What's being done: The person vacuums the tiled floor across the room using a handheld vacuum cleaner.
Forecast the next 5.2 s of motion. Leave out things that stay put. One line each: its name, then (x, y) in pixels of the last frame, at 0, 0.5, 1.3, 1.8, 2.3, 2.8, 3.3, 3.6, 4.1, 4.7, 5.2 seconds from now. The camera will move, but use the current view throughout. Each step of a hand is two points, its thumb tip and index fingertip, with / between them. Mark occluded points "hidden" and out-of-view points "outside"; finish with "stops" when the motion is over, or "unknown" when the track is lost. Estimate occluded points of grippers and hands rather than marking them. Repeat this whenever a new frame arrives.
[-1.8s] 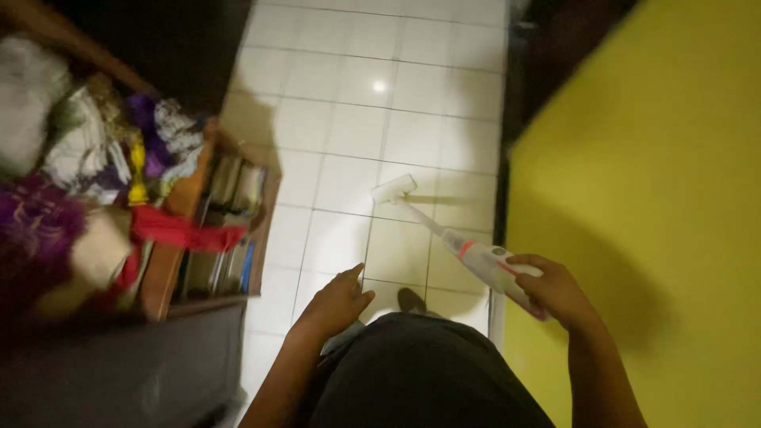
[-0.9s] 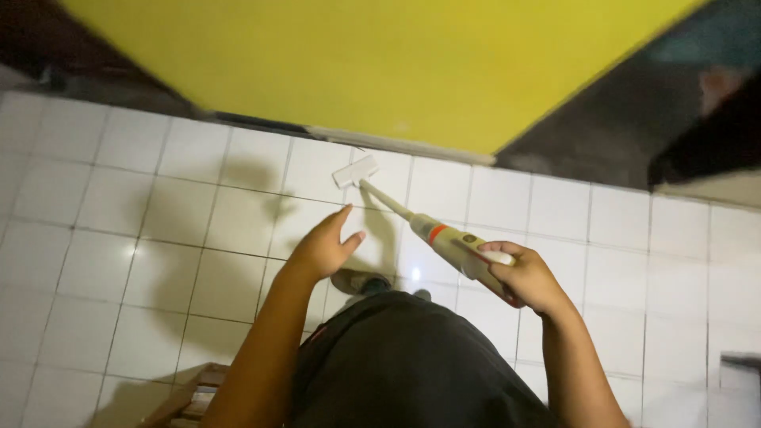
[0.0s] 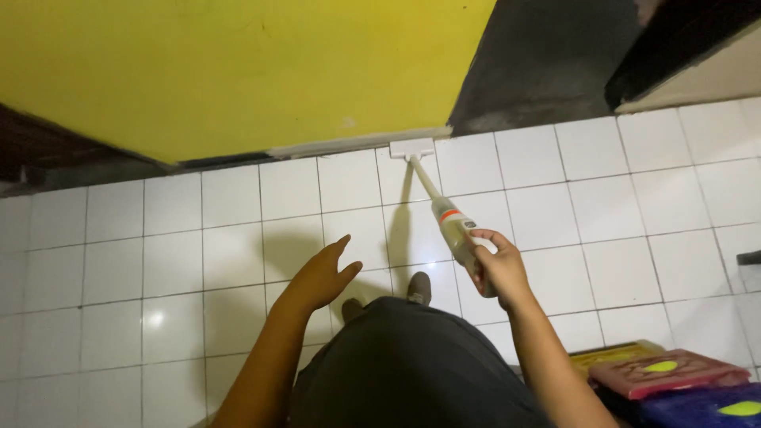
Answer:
white stick vacuum cleaner with orange ring: (449, 215) (436, 225) (408, 260) (416, 276) (394, 277) (363, 272) (375, 279) (401, 281) (429, 265) (422, 244) (437, 244)
left hand: (361, 265)/(347, 235) (366, 265)/(357, 222) (335, 318)/(311, 265) (337, 319)/(318, 272) (334, 322)/(314, 277) (322, 342)/(301, 303) (318, 332)/(300, 294) (319, 330)/(307, 288) (348, 313)/(336, 268) (324, 298)/(320, 258) (324, 296)/(318, 255)
right hand: (476, 249)/(472, 233) (472, 259)/(478, 238) (454, 286)/(455, 266) (479, 291)/(470, 272) (443, 299)/(439, 278) (412, 278)/(405, 259) (423, 291)/(427, 269) (446, 307)/(452, 285) (456, 299)/(469, 279) (438, 279)/(455, 262) (453, 277)/(472, 262)

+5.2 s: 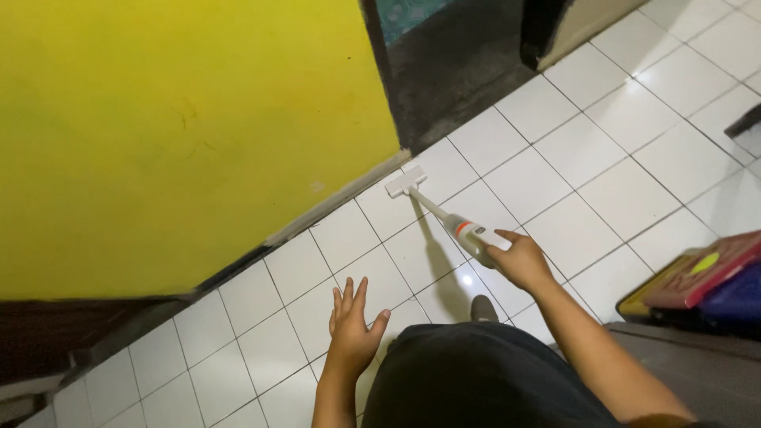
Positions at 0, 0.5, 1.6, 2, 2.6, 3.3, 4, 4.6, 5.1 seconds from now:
white stick vacuum cleaner with orange ring: (461, 227) (468, 220) (473, 209) (486, 216) (552, 251) (526, 271) (491, 237) (544, 281) (584, 234)
left hand: (387, 312)/(365, 280) (391, 304)/(369, 270) (435, 318)/(402, 295) (463, 323)/(430, 298) (474, 287)/(455, 255) (432, 267)/(430, 235) (413, 277)/(417, 244) (450, 279)/(449, 246) (492, 262)/(487, 228)
right hand: (489, 248)/(499, 229) (501, 240)/(509, 222) (499, 209)/(504, 198) (515, 223)/(516, 209) (613, 277)/(611, 260) (573, 313)/(584, 300) (508, 278)/(524, 269) (576, 335)/(590, 321) (615, 276)/(625, 265)

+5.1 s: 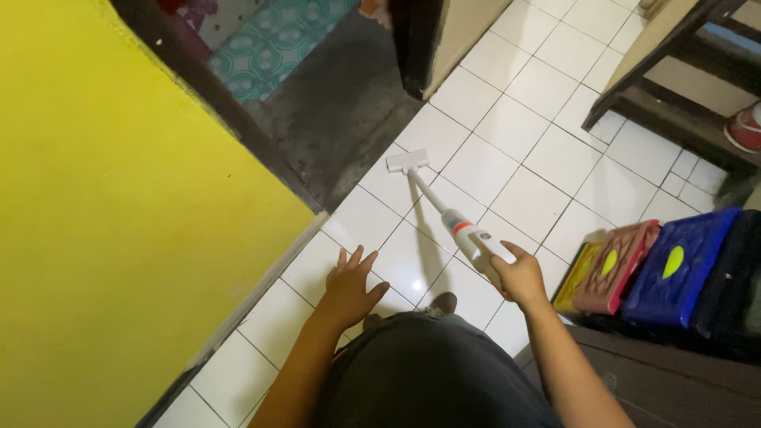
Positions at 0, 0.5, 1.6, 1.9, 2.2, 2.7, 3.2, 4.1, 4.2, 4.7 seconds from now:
white stick vacuum cleaner with orange ring: (461, 227) (484, 249) (453, 199) (448, 197) (468, 230) (488, 204) (490, 180) (483, 216) (476, 214) (452, 189)
left hand: (386, 288)/(374, 253) (414, 275)/(405, 241) (390, 224)/(387, 193) (384, 220)/(383, 189) (398, 231)/(399, 201) (400, 214)/(392, 185) (428, 192)/(418, 164) (407, 190)/(414, 163) (398, 188)/(404, 163) (385, 186)/(392, 159)
right hand: (494, 259)/(503, 242) (528, 282)/(531, 266) (480, 227)/(487, 214) (474, 231)/(482, 219) (508, 264)/(514, 252) (526, 232)/(531, 223) (527, 207)/(529, 198) (513, 261)/(519, 249) (503, 256)/(511, 244) (466, 230)/(476, 219)

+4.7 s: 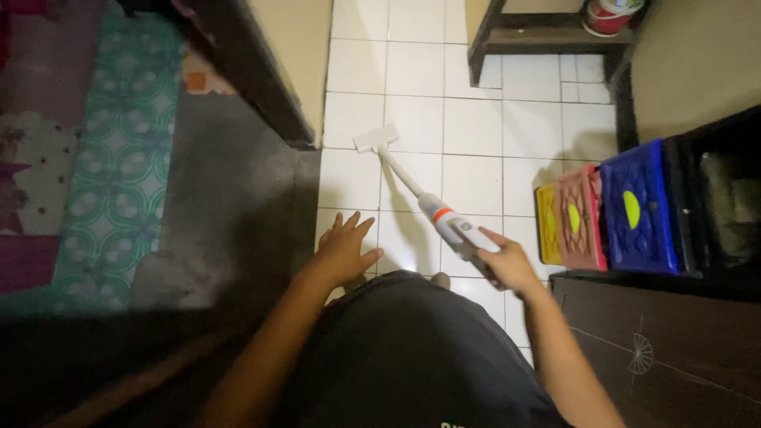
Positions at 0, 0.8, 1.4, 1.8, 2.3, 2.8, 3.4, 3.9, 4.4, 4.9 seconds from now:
white stick vacuum cleaner with orange ring: (441, 215) (474, 215) (498, 218) (476, 214) (546, 223) (545, 196) (545, 104) (481, 98) (394, 143) (375, 176)
left hand: (380, 254)/(370, 219) (430, 245)/(410, 214) (445, 254)/(424, 224) (433, 258)/(416, 227) (468, 239)/(461, 206) (484, 202)/(475, 173) (469, 162)/(442, 140) (492, 146)/(452, 142) (453, 221)/(411, 229) (416, 261)/(373, 259)
right hand: (477, 253)/(478, 230) (535, 233)/(523, 214) (543, 243)/(542, 224) (517, 246)/(515, 224) (589, 267)/(591, 251) (580, 241)/(580, 223) (597, 117)/(588, 104) (539, 71)/(513, 66) (430, 124)/(412, 117) (414, 162)/(398, 150)

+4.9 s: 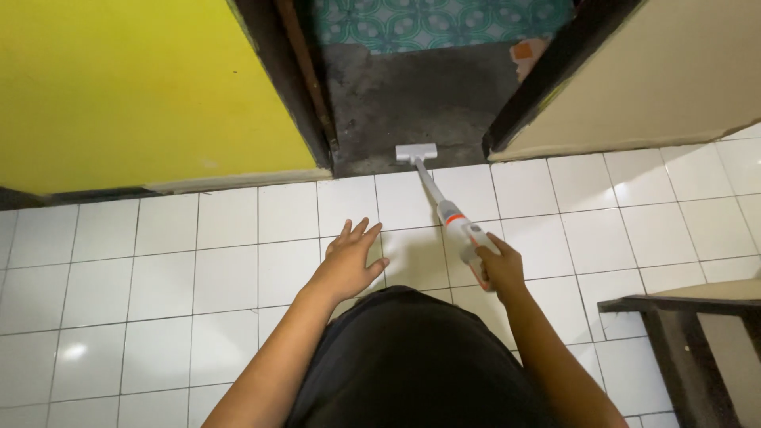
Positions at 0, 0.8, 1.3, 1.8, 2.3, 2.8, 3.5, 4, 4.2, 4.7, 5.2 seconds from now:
white stick vacuum cleaner with orange ring: (454, 220) (441, 222) (438, 181) (436, 186) (438, 189) (437, 201) (419, 206) (414, 211) (418, 211) (421, 233) (412, 234)
left hand: (385, 264)/(378, 227) (371, 263)/(359, 228) (374, 252)/(357, 221) (382, 253)/(364, 223) (386, 257)/(366, 229) (383, 259)/(364, 231) (379, 255)/(361, 212) (376, 258)/(361, 214) (375, 257)/(361, 216) (371, 263)/(359, 222) (371, 264)/(356, 225)
right hand: (479, 251)/(485, 236) (469, 252)/(476, 239) (461, 203)/(465, 191) (475, 204)/(477, 190) (472, 205)/(475, 192) (478, 227)/(475, 206) (455, 236)/(452, 213) (449, 240)/(445, 219) (457, 242)/(458, 219) (471, 261)/(470, 237) (461, 260)/(460, 238)

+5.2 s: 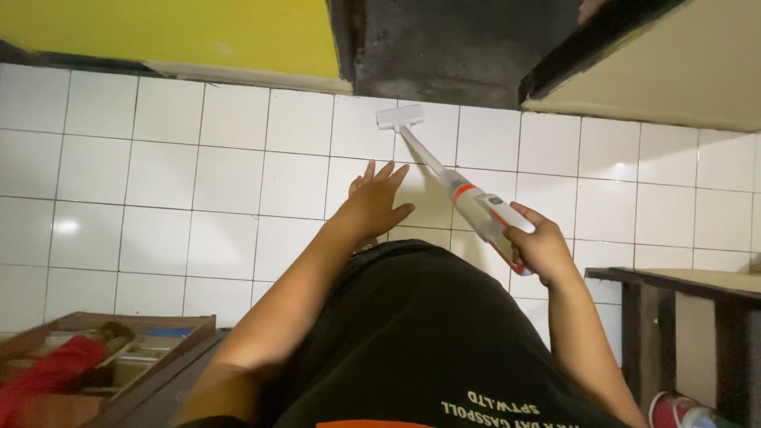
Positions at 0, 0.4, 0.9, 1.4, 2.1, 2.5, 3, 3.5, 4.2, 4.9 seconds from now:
white stick vacuum cleaner with orange ring: (461, 191) (483, 213) (556, 283) (568, 283) (569, 304) (537, 305) (492, 325) (490, 325) (511, 322) (535, 316)
left hand: (411, 211)/(405, 167) (435, 222)/(436, 176) (491, 245)/(510, 201) (497, 258)/(517, 214) (490, 284)/(504, 237) (472, 275)/(499, 237) (453, 278)/(492, 256) (455, 279)/(494, 260) (479, 281)/(516, 256) (495, 270)/(524, 244)
right hand: (508, 233)/(512, 208) (532, 261)/(536, 240) (587, 340)/(601, 328) (579, 331)/(596, 320) (586, 359)/(600, 343) (539, 371)/(556, 361) (468, 384)/(488, 384) (465, 380)/(484, 380) (495, 377)/(515, 374) (530, 378)/(541, 362)

